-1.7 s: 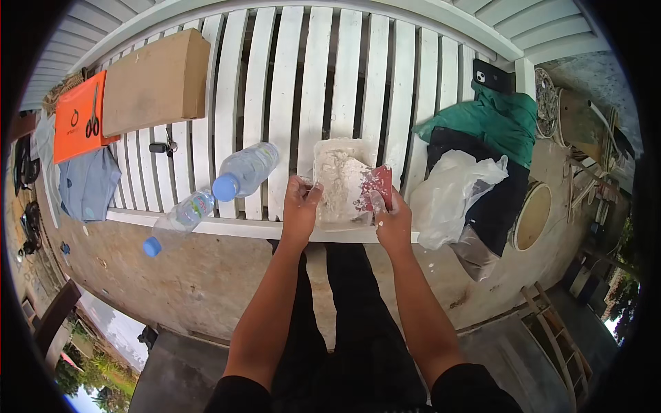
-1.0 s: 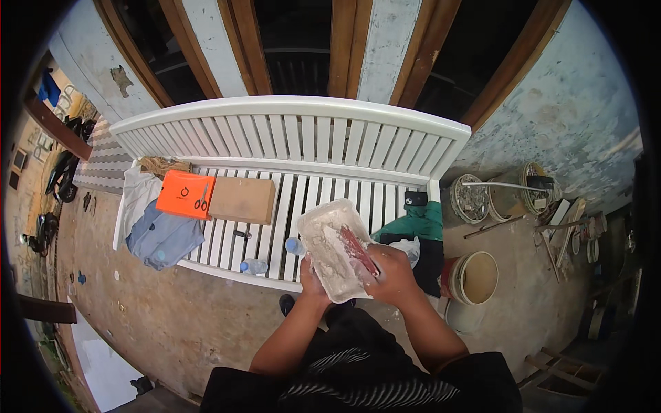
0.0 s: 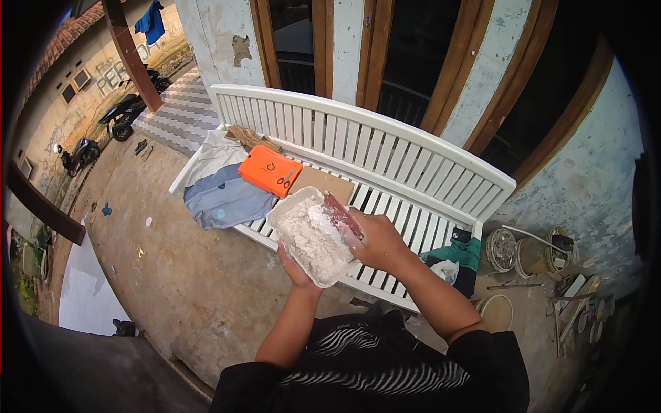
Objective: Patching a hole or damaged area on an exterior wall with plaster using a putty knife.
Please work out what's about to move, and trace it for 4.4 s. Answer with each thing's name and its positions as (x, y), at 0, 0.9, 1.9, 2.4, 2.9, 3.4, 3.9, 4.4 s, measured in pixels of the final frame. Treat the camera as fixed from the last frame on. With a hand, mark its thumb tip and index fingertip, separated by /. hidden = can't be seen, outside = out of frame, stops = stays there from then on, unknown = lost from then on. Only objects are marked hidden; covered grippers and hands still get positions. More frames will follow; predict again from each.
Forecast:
plastic tub of white plaster: (312, 237) (227, 274) (212, 269) (218, 269) (213, 267) (219, 267) (218, 269) (212, 270)
red putty knife: (337, 220) (216, 262) (208, 257) (213, 261) (215, 255) (216, 249) (217, 250) (212, 254)
left hand: (275, 239)/(303, 209) (198, 281)/(214, 252) (188, 277)/(199, 248) (191, 276)/(207, 250) (187, 277)/(201, 250) (191, 276)/(208, 249) (191, 277)/(207, 250) (186, 280)/(203, 252)
right hand: (344, 231)/(347, 219) (235, 280)/(224, 266) (211, 263)/(213, 253) (226, 275)/(221, 259) (224, 269)/(217, 253) (224, 259)/(219, 242) (225, 261)/(222, 248) (220, 266)/(215, 250)

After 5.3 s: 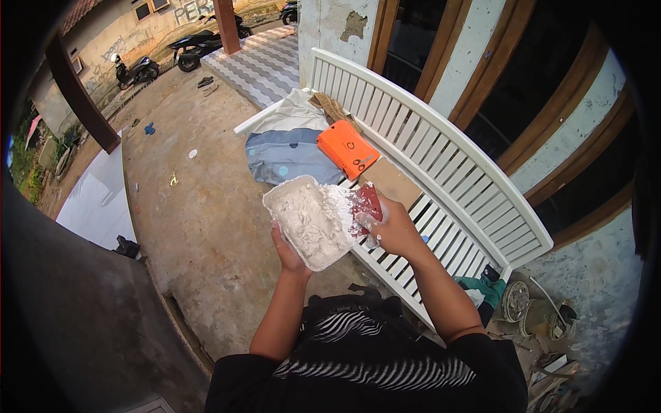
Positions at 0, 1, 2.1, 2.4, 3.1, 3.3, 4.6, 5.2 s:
plastic tub of white plaster: (308, 222) (321, 224) (302, 213) (300, 217) (241, 217) (232, 202) (182, 130) (184, 115)
red putty knife: (354, 208) (340, 209) (342, 190) (313, 197) (233, 205) (226, 182) (184, 96) (174, 117)
left hand: (274, 220)/(301, 199) (289, 220)/(314, 202) (271, 216)/(295, 193) (268, 218)/(292, 196) (217, 225)/(235, 200) (204, 214)/(223, 187) (164, 134)/(180, 124) (170, 118)/(187, 113)
right hand: (361, 219)/(358, 204) (347, 225)/(340, 212) (344, 205)/(344, 191) (314, 209)/(315, 196) (245, 212)/(238, 201) (237, 189)/(228, 178) (185, 102)/(184, 100) (181, 116)/(180, 110)

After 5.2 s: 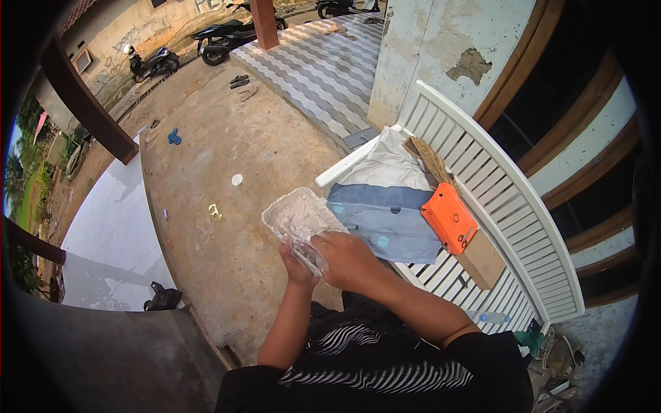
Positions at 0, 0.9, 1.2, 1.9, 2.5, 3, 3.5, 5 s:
plastic tub of white plaster: (305, 227) (353, 176) (354, 163) (329, 116) (331, 120) (363, 152) (397, 204) (389, 243)
red putty knife: (308, 255) (357, 152) (363, 142) (344, 93) (353, 104) (398, 145) (430, 214) (480, 221)
left hand: (283, 238)/(304, 217) (329, 168)/(348, 157) (331, 155)/(349, 147) (307, 104)/(330, 102) (310, 102)/(337, 106) (346, 128)/(374, 136) (379, 172)/(408, 185) (379, 223)/(406, 227)
right hand: (326, 258)/(316, 241) (368, 160)/(362, 151) (374, 151)/(369, 145) (345, 104)/(345, 94) (350, 109)/(356, 105) (397, 150)/(404, 144) (432, 215)/(437, 210) (486, 227)/(490, 221)

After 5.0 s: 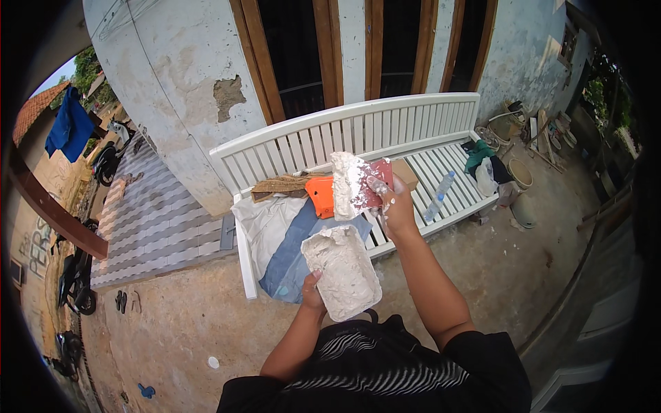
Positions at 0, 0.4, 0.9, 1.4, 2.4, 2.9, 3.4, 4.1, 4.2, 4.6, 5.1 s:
plastic tub of white plaster: (341, 272) (323, 247) (309, 235) (315, 241) (315, 243) (323, 244) (322, 245) (325, 251) (323, 252) (322, 253) (318, 257)
red putty knife: (362, 184) (339, 226) (334, 263) (354, 258) (336, 259) (345, 261) (348, 254) (368, 216) (367, 217) (368, 224) (365, 230)
left hand: (320, 274)/(333, 249) (283, 236)/(306, 216) (269, 226)/(291, 204) (280, 229)/(301, 213) (279, 231)/(303, 215) (291, 228)/(310, 218) (304, 228)/(297, 227) (297, 237)/(314, 226) (295, 240)/(311, 228) (289, 247)/(305, 229) (281, 256)/(298, 232)
right hand: (370, 181)/(367, 174) (359, 243)/(351, 229) (357, 274)/(346, 268) (374, 266)/(360, 256) (353, 274)/(342, 265) (356, 274)/(343, 263) (351, 264)/(345, 252) (380, 222)/(375, 212) (378, 223)/(372, 214) (378, 231)/(372, 222) (374, 240)/(371, 228)

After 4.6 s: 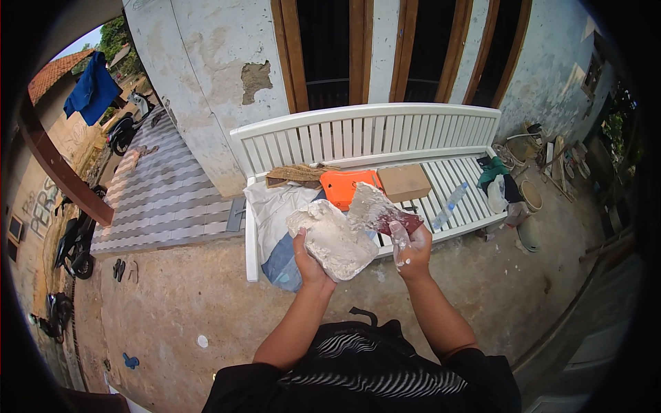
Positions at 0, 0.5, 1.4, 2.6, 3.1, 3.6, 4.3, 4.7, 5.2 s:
plastic tub of white plaster: (334, 240) (329, 242) (295, 232) (302, 245) (304, 249) (304, 251) (300, 252) (309, 256) (309, 256)
red putty knife: (382, 215) (379, 220) (353, 234) (344, 230) (343, 220) (343, 220) (358, 221) (349, 225) (351, 226)
left hand: (302, 228)/(319, 214) (294, 236)/(312, 216) (263, 219)/(287, 205) (273, 222)/(302, 217) (276, 225)/(306, 218) (277, 228)/(306, 220) (269, 225)/(298, 220) (282, 229)/(313, 225) (280, 229)/(310, 226)
right hand: (391, 222)/(387, 213) (386, 231)/(385, 219) (370, 256)/(357, 241) (345, 237)/(344, 231) (350, 235)/(345, 225) (352, 237)/(347, 224) (364, 234)/(364, 226) (351, 239)/(351, 230) (353, 242)/(352, 233)

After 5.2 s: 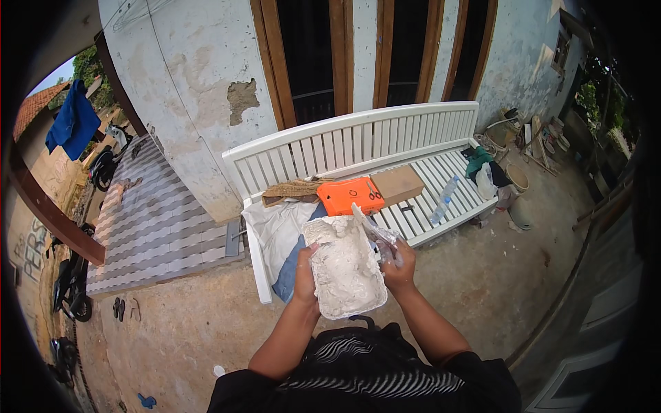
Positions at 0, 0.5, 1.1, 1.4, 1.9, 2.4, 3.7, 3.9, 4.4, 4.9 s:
plastic tub of white plaster: (345, 266) (342, 263) (350, 263) (353, 263) (348, 256) (371, 260) (273, 277) (230, 284) (168, 302) (140, 298)
red putty knife: (377, 231) (386, 229) (381, 228) (383, 229) (390, 236) (396, 226) (312, 210) (240, 221) (160, 267) (149, 285)
left hand: (314, 244)/(340, 237) (309, 240)/(334, 232) (321, 238)/(346, 233) (325, 238)/(349, 233) (313, 234)/(336, 224) (343, 237)/(366, 231) (233, 269)/(256, 250) (194, 278)/(216, 259) (143, 313)/(152, 291) (124, 314)/(128, 291)
right hand: (382, 246)/(380, 237) (389, 243)/(387, 238) (382, 242)/(380, 236) (385, 242)/(384, 235) (392, 245)/(391, 240) (399, 239)/(396, 234) (322, 209)/(322, 198) (247, 224)/(250, 213) (163, 273)/(166, 265) (153, 292)/(153, 287)

